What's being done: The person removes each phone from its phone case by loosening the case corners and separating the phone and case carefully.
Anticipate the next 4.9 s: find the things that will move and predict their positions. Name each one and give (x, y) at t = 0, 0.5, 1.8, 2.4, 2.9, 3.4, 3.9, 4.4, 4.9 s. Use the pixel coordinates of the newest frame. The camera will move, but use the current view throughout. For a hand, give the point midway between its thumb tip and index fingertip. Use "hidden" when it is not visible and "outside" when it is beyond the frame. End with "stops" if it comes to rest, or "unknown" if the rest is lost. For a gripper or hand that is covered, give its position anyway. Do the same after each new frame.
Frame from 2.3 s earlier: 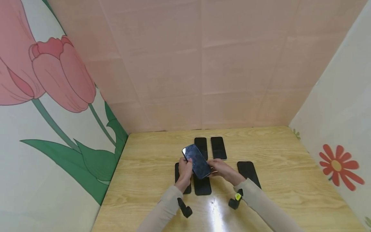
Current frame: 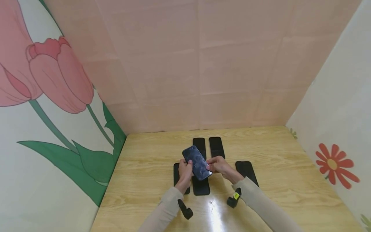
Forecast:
black smartphone: (197, 162) (198, 163) (198, 164) (202, 164) (204, 163) (207, 161) (210, 158) (216, 156) (221, 152)
black phone case: (197, 164) (197, 164) (197, 165) (194, 166) (193, 166) (195, 167) (195, 168) (198, 170) (200, 172)
right hand: (214, 166) (214, 167) (214, 167) (219, 167) (220, 166) (222, 164) (225, 162) (231, 159) (236, 156)

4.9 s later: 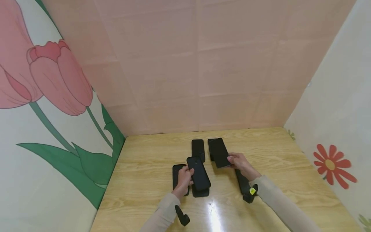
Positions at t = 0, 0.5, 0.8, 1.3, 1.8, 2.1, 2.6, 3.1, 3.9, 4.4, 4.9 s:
black smartphone: (220, 153) (227, 147) (231, 146) (234, 144) (234, 146) stops
black phone case: (199, 173) (198, 174) (199, 174) (199, 174) (199, 174) (199, 174) (200, 174) (200, 175) (202, 177) (204, 177) (208, 178)
left hand: (199, 167) (199, 169) (200, 169) (200, 169) (201, 169) (200, 169) (201, 169) (201, 169) (202, 170) (204, 170) (207, 170)
right hand: (235, 157) (242, 151) (246, 150) (247, 148) (247, 149) (248, 149) (250, 152) (251, 152) (253, 152) (252, 151) (251, 154)

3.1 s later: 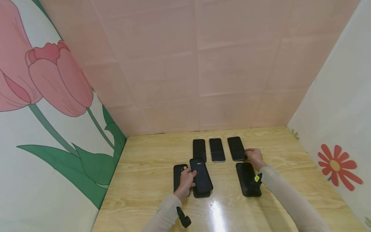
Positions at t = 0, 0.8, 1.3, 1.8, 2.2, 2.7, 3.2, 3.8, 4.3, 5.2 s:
black phone case: (201, 175) (203, 177) (205, 177) (208, 178) (212, 179) (215, 179) (219, 180) stops
left hand: (202, 169) (202, 171) (204, 170) (208, 171) (214, 172) (217, 173) (220, 173) (220, 175) stops
right hand: (253, 152) (255, 152) (254, 151) (252, 154) (253, 156) (256, 158) (256, 158) (256, 159) (256, 160) (257, 164)

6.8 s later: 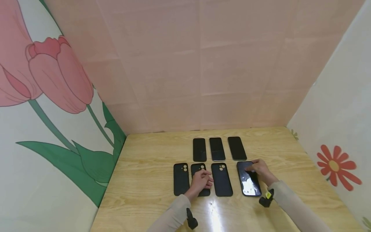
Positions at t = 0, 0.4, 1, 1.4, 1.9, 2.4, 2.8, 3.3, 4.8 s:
black smartphone with silver edge: (249, 179) (248, 178) (249, 178) (247, 178) (244, 175) (237, 176) (231, 178) (223, 178) (214, 175)
black phone case: (249, 179) (248, 179) (249, 179) (247, 179) (244, 176) (237, 177) (231, 178) (223, 179) (214, 175)
left hand: (217, 176) (216, 175) (216, 175) (217, 176) (217, 176) (216, 175) (216, 174) (218, 173) (216, 168)
right hand: (257, 167) (256, 162) (256, 160) (255, 159) (252, 157) (246, 158) (240, 159) (232, 160) (223, 159)

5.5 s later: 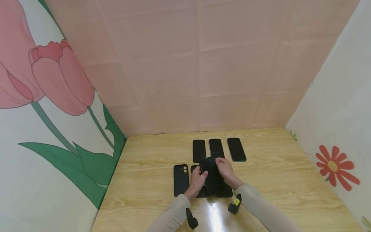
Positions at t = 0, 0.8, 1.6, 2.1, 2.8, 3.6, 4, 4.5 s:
black smartphone with silver edge: (212, 175) (211, 175) (209, 173) (206, 169) (205, 167) stops
black phone case: (212, 176) (211, 176) (209, 173) (206, 171) (205, 168) (203, 168) stops
left hand: (214, 170) (213, 171) (210, 168) (207, 165) (206, 162) stops
right hand: (223, 161) (223, 162) (219, 159) (220, 165) (222, 171) stops

